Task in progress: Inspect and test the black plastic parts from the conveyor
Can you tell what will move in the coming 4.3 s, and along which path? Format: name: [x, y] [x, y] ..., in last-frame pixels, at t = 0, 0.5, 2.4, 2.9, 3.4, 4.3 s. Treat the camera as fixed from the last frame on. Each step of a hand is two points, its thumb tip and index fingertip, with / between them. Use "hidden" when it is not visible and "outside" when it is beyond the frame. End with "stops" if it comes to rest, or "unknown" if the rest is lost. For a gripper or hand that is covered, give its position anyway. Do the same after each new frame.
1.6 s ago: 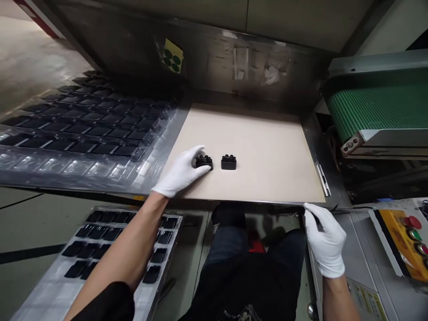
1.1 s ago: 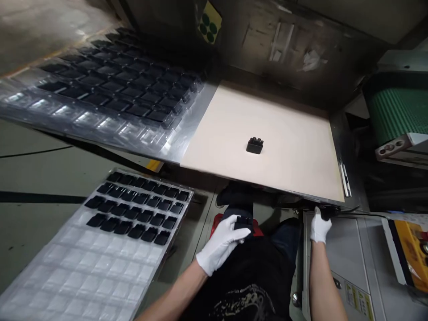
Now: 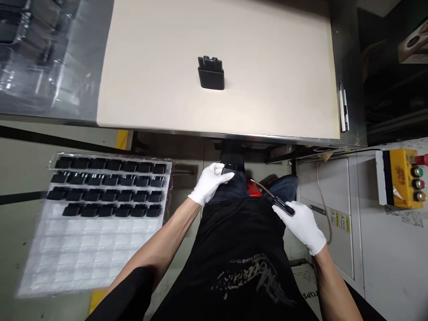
black plastic connector housing: [231, 169] [227, 166] hidden outside outside hidden
black plastic connector housing: [211, 73] [211, 73] [211, 73] [211, 73] [211, 73] [207, 183]
black air blow gun: [282, 205] [273, 195] hidden hidden [253, 186] [259, 198]
left hand: [236, 174]/[227, 168] [223, 171]/[227, 163] unknown
right hand: [274, 207]/[283, 216] [267, 198]/[278, 206] unknown

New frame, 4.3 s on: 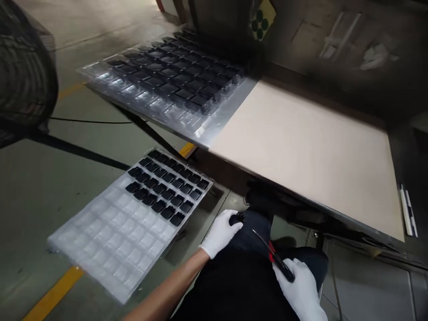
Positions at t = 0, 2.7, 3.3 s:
black air blow gun: [282, 266] [418, 300] hidden
left hand: [242, 224]/[242, 215] [239, 211]/[244, 208] [331, 186]/[320, 178]
right hand: [276, 263]/[281, 276] [391, 269]/[393, 268] [329, 278]/[324, 271]

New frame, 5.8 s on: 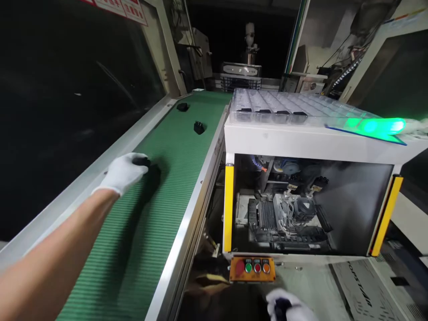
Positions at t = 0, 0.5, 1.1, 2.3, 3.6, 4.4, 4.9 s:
black plastic connector housing: [282, 308] outside outside hidden outside hidden hidden
right hand: [275, 316]/[266, 302] outside unknown

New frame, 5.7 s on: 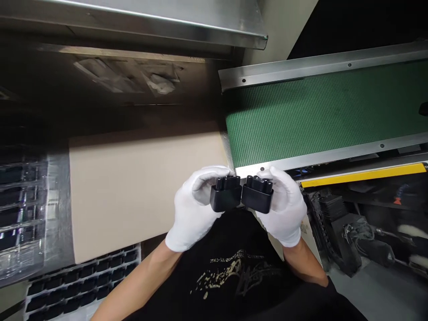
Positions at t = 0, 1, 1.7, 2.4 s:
black plastic connector housing: [225, 193] [209, 192] [190, 200] [192, 194]
black plastic connector housing: [257, 194] [235, 193] [211, 190] [217, 187]
left hand: [243, 193]/[228, 176] [211, 199]/[218, 180] [197, 218]/[204, 188] [194, 203]/[204, 184]
right hand: [252, 194]/[270, 167] [236, 195]/[222, 180] [216, 189]/[205, 183] [216, 184]/[207, 180]

